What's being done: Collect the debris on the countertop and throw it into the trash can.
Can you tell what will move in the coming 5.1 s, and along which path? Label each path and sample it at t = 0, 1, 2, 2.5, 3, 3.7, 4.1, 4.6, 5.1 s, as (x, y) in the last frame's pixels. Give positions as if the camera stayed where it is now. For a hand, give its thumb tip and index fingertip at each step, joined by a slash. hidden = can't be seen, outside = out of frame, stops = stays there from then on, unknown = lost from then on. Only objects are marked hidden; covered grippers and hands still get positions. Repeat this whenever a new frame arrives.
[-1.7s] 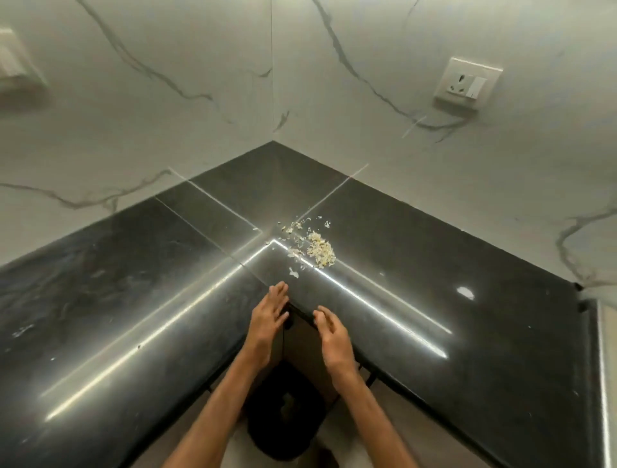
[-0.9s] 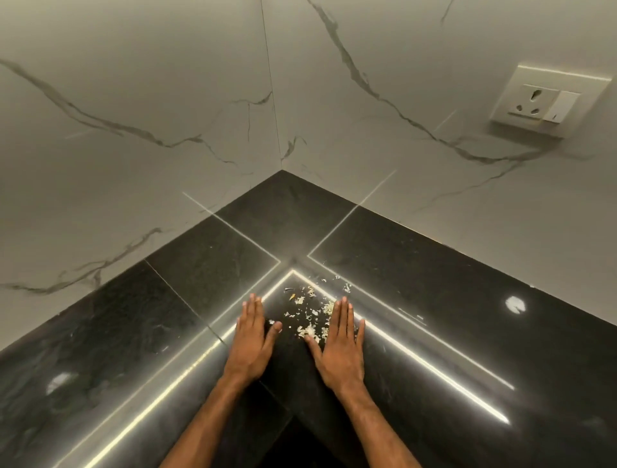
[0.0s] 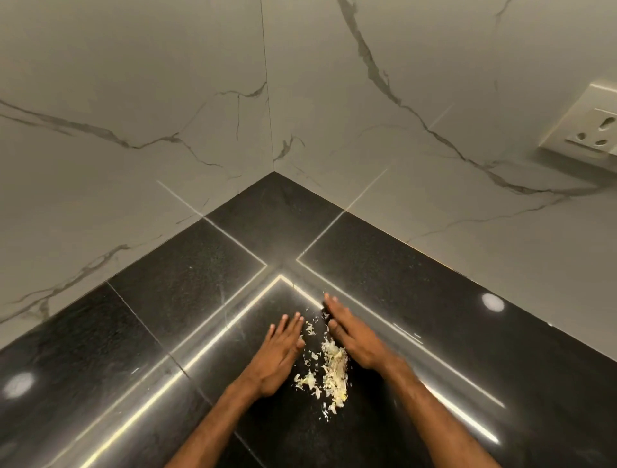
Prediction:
pile of pale food scraps: (329, 371) (321, 383) (324, 388) (306, 380) (323, 381) (304, 394) (277, 397) (299, 388) (296, 385)
left hand: (301, 341)/(303, 314) (306, 387)/(302, 351) (260, 335)/(278, 325) (253, 339)/(278, 329) (237, 349)/(272, 337) (252, 356)/(296, 341) (257, 361)/(296, 344) (289, 357)/(316, 349) (280, 359)/(303, 352)
right hand: (328, 320)/(328, 293) (327, 376)/(316, 341) (328, 375)/(311, 354) (288, 390)/(295, 349) (322, 418)/(315, 383) (310, 401)/(293, 388) (283, 406)/(268, 389) (313, 394)/(305, 377) (338, 398)/(349, 361)

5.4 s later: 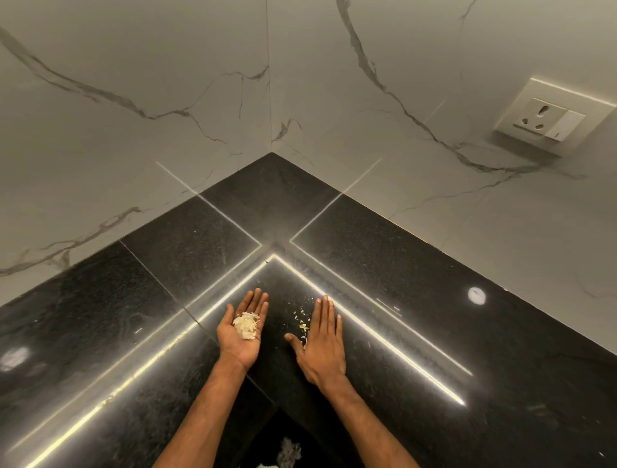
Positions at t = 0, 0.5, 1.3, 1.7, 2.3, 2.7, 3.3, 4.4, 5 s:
pile of pale food scraps: (246, 325) (233, 321) (240, 338) (234, 332) (246, 327) (242, 338) (260, 351) (230, 336) (219, 356)
left hand: (235, 302)/(256, 293) (220, 300)/(242, 289) (224, 313)/(251, 304) (217, 308)/(245, 298) (228, 303)/(258, 296) (224, 314)/(254, 307) (245, 322)/(272, 314) (220, 311)/(242, 303) (206, 331)/(229, 321)
right hand: (289, 331)/(322, 302) (305, 322)/(302, 297) (270, 326)/(278, 299) (285, 339)/(277, 330) (285, 364)/(284, 352) (318, 383)/(308, 370) (266, 347)/(260, 343) (268, 347)/(277, 316) (293, 350)/(278, 338)

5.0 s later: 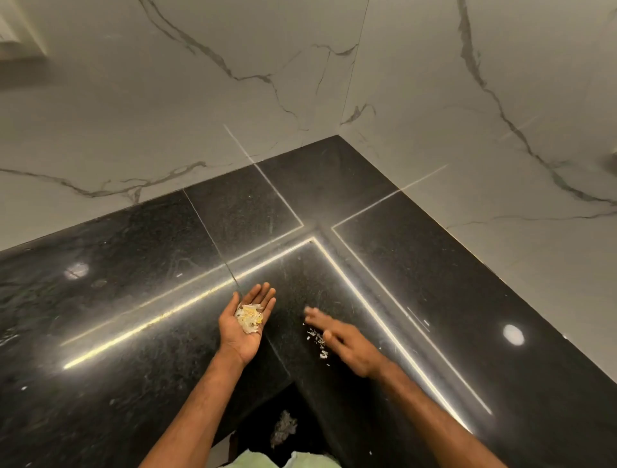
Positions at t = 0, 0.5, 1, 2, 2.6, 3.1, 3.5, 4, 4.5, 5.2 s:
pile of pale food scraps: (250, 317) (255, 323) (254, 323) (259, 378) (294, 424) (295, 421) (296, 420) (292, 425) stops
left hand: (243, 291)/(265, 287) (248, 296)/(272, 292) (248, 295)/(271, 292) (252, 348)/(275, 342) (271, 415)/(282, 396) (274, 418)/(280, 398) (276, 415)/(287, 393) (291, 400)/(298, 378) (284, 391)/(288, 370) (281, 413)/(286, 400)
right hand: (320, 332)/(307, 316) (322, 294)/(315, 288) (328, 351)/(312, 330) (341, 323)/(332, 309) (313, 319)/(296, 314) (303, 375)/(281, 364) (313, 373)/(289, 356) (281, 415)/(262, 387) (270, 417)/(260, 379) (272, 359)/(269, 334)

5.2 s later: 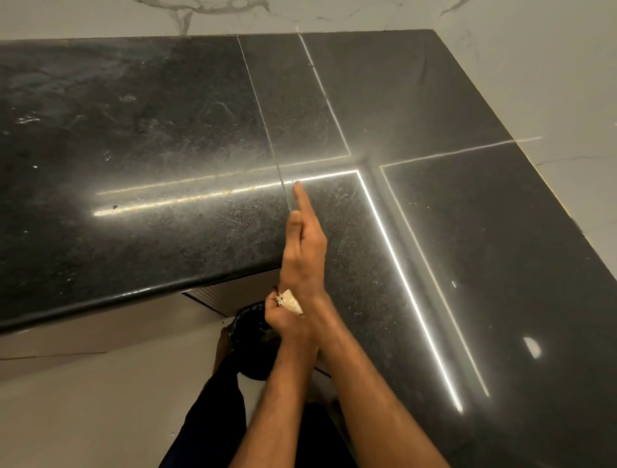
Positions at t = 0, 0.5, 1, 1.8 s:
right hand: (290, 212)/(293, 190) (297, 265)/(301, 266) (324, 267)/(324, 242) (354, 229)/(360, 198)

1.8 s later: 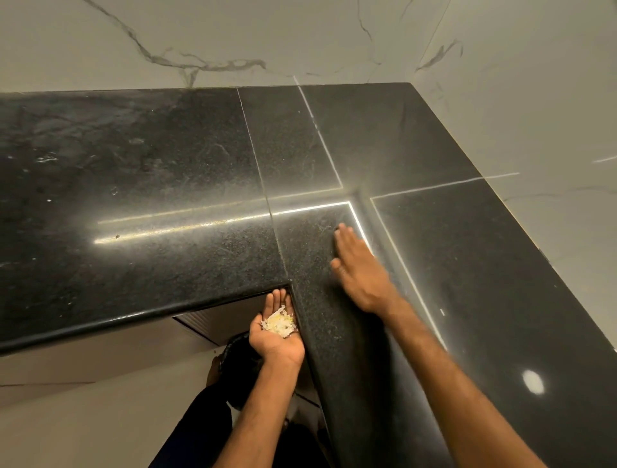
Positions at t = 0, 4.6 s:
left hand: (264, 312)/(276, 293) (256, 349)/(267, 347)
right hand: (334, 257)/(341, 229) (268, 381)/(266, 380)

